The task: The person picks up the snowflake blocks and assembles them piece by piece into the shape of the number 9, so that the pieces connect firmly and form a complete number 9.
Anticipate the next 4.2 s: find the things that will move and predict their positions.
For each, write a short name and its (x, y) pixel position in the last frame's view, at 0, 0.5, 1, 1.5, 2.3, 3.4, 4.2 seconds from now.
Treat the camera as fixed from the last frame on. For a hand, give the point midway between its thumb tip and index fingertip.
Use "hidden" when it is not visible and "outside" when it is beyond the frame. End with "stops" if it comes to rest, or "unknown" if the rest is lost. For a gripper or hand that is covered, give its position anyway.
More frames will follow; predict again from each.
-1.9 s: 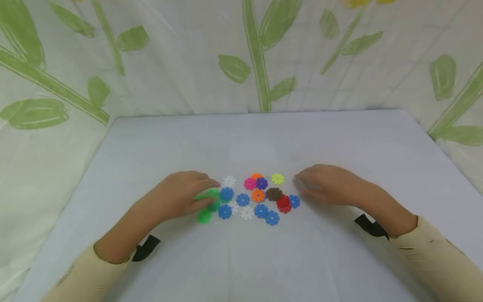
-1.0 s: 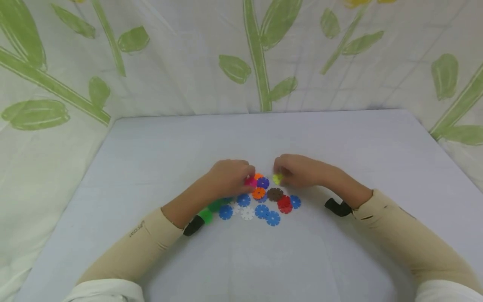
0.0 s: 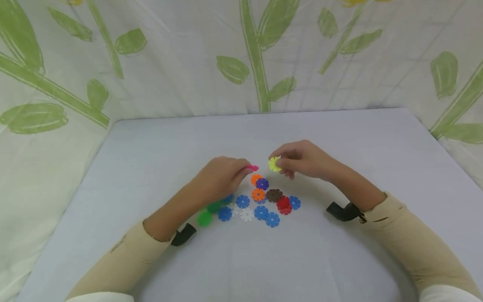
pink snowflake block: (252, 168) (251, 169) (254, 176) (257, 180) (245, 184) (230, 188) (227, 189)
yellow snowflake block: (275, 164) (270, 170) (268, 174) (271, 181) (259, 183) (245, 188) (243, 187)
left hand: (249, 174) (249, 176) (252, 182) (253, 187) (249, 191) (243, 191) (240, 190)
right hand: (271, 164) (266, 167) (266, 172) (269, 178) (258, 183) (259, 186) (266, 178)

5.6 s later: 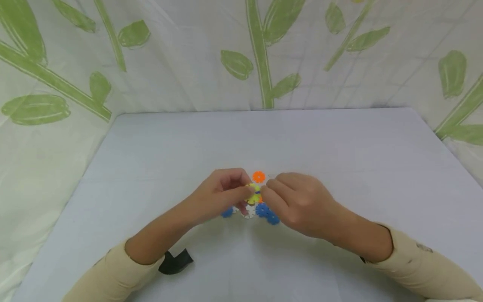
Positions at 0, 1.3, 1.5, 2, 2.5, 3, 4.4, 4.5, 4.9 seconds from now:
pink snowflake block: hidden hidden hidden (221, 191) (225, 195) (224, 195) (220, 193) (223, 195) (222, 202)
yellow snowflake block: (254, 194) (237, 179) (233, 182) (233, 185) (236, 190) (235, 191) (226, 181) (229, 183) (229, 188)
dark purple snowflake block: (258, 192) (250, 178) (247, 178) (247, 185) (249, 190) (249, 189) (235, 171) (237, 173) (239, 178)
orange snowflake block: (260, 200) (260, 200) (260, 200) (260, 200) (260, 193) (260, 192) (259, 174) (258, 174) (251, 175)
left hand: (250, 193) (244, 183) (248, 184) (248, 190) (250, 194) (248, 195) (232, 171) (232, 171) (232, 177)
right hand: (268, 189) (258, 179) (249, 179) (259, 196) (254, 196) (255, 196) (253, 184) stops

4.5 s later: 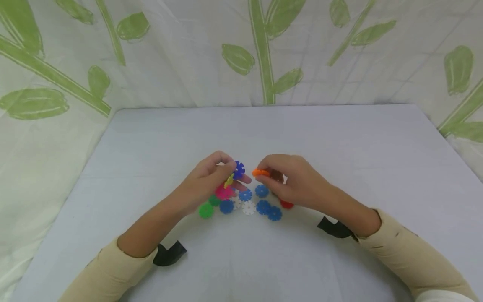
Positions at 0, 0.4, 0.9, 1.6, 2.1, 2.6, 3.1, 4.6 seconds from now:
pink snowflake block: (224, 192) (223, 199) (224, 201) (231, 202) (227, 205) (228, 200) (227, 201) hidden
yellow snowflake block: (229, 180) (230, 185) (232, 187) (238, 188) (233, 190) (229, 191) (229, 191) hidden
dark purple snowflake block: (238, 170) (240, 175) (242, 178) (246, 175) (232, 173) (230, 170) (231, 173) (235, 180)
orange snowflake block: (260, 173) (254, 174) (252, 176) (254, 174) (252, 169) (243, 166) (242, 166) (250, 179)
left hand: (233, 169) (233, 174) (235, 176) (242, 176) (246, 176) (243, 171) (242, 171) (248, 182)
right hand: (254, 180) (251, 181) (253, 181) (258, 174) (250, 173) (253, 176) (255, 175) (263, 185)

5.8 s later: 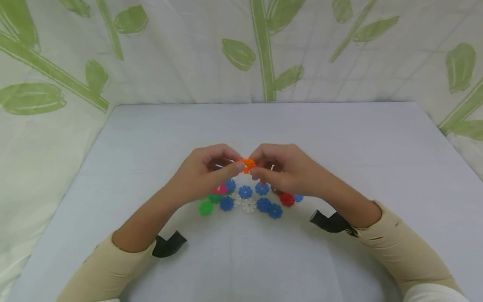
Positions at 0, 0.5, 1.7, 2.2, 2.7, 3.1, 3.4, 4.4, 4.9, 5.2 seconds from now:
pink snowflake block: (220, 190) (225, 203) (232, 211) (238, 217) (240, 220) (233, 222) (231, 217) hidden hidden hidden
yellow snowflake block: hidden (223, 194) (229, 200) (234, 206) (236, 209) (231, 211) (229, 207) hidden hidden hidden
dark purple snowflake block: (229, 177) (227, 183) (228, 188) (229, 192) (232, 195) (231, 199) (230, 194) hidden hidden hidden
orange snowflake block: (240, 174) (234, 175) (234, 178) (235, 181) (239, 184) (239, 188) (238, 183) (227, 185) (226, 186) (223, 184)
orange snowflake block: (248, 165) (243, 165) (244, 166) (243, 169) (247, 173) (248, 177) (246, 172) (236, 178) (236, 178) (232, 175)
brown snowflake block: hidden (278, 185) (276, 167) (263, 166) (262, 170) (258, 177) (256, 171) (252, 178) (251, 178) (248, 175)
brown snowflake block: (263, 196) (263, 196) (263, 196) (263, 196) (263, 196) (263, 196) (263, 196) (263, 196) (264, 193) (265, 185)
left hand: (240, 167) (235, 166) (237, 168) (235, 170) (240, 174) (241, 178) (243, 174) (253, 182) (253, 183) (250, 179)
right hand: (248, 175) (272, 189) (270, 175) (259, 172) (258, 174) (261, 178) (258, 173) (251, 195) (258, 198) (255, 192)

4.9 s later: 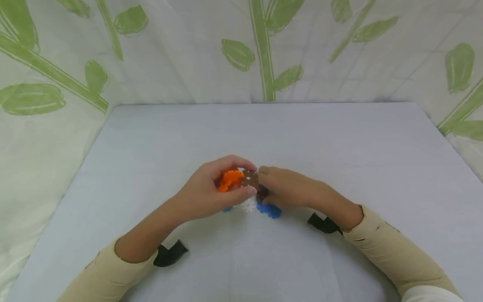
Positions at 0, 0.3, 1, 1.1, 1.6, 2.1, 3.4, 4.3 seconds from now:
pink snowflake block: hidden hidden hidden hidden hidden hidden (234, 214) (261, 245)
yellow snowflake block: hidden hidden hidden hidden hidden hidden (224, 206) (250, 239)
dark purple snowflake block: hidden hidden hidden hidden hidden hidden (215, 197) (237, 230)
orange snowflake block: (224, 185) (222, 183) (219, 182) (220, 182) (221, 183) (221, 183) (214, 189) (234, 217)
orange snowflake block: (234, 178) (231, 175) (228, 173) (229, 173) (230, 175) (229, 177) (217, 180) (230, 202)
brown snowflake block: (249, 178) (246, 175) (244, 170) (244, 170) (245, 172) (245, 175) hidden (237, 190)
brown snowflake block: (263, 193) (263, 184) (261, 169) (261, 169) (258, 172) (257, 174) (232, 161) (244, 178)
red snowflake block: hidden hidden hidden hidden hidden hidden (282, 192) (259, 176)
left hand: (251, 183) (248, 179) (246, 173) (247, 173) (247, 177) (248, 179) (228, 161) (241, 178)
right hand: (256, 198) (254, 192) (257, 177) (258, 176) (257, 179) (255, 180) (279, 196) (258, 182)

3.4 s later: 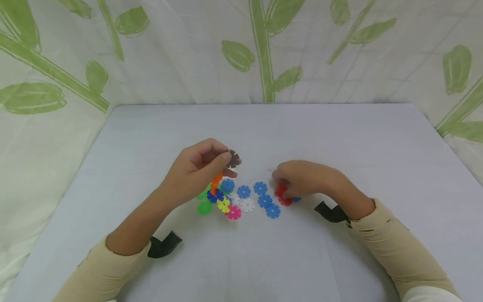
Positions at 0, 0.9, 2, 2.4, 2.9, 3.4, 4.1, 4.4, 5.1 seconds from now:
pink snowflake block: (233, 212) (260, 244) (255, 247) (256, 229) (239, 207) (236, 204) hidden hidden hidden
yellow snowflake block: (223, 205) (249, 237) (244, 241) (246, 227) (230, 208) (227, 208) hidden hidden hidden
dark purple snowflake block: (215, 195) (236, 229) (233, 232) (236, 222) hidden hidden hidden hidden hidden
orange snowflake block: (214, 188) (234, 215) (232, 220) (234, 215) hidden hidden hidden hidden hidden
orange snowflake block: (217, 179) (230, 200) (230, 205) (234, 207) (220, 186) (219, 186) hidden hidden hidden
brown snowflake block: hidden (237, 189) hidden hidden (226, 181) (226, 182) (225, 181) (226, 182) (223, 179)
brown snowflake block: (232, 159) (244, 176) (245, 181) (241, 180) (235, 177) (236, 179) (234, 178) stops
red snowflake block: (281, 191) (259, 174) (253, 179) (255, 179) (249, 177) stops
red snowflake block: (285, 200) (285, 200) (285, 200) (285, 200) (285, 200) (280, 191) (264, 177) (261, 178) (254, 176)
left hand: (228, 160) (241, 177) (243, 182) (252, 184) (249, 181) stops
right hand: (279, 196) (257, 181) (259, 178) (255, 182) (276, 199) (275, 198) (262, 187) (262, 186) (256, 183)

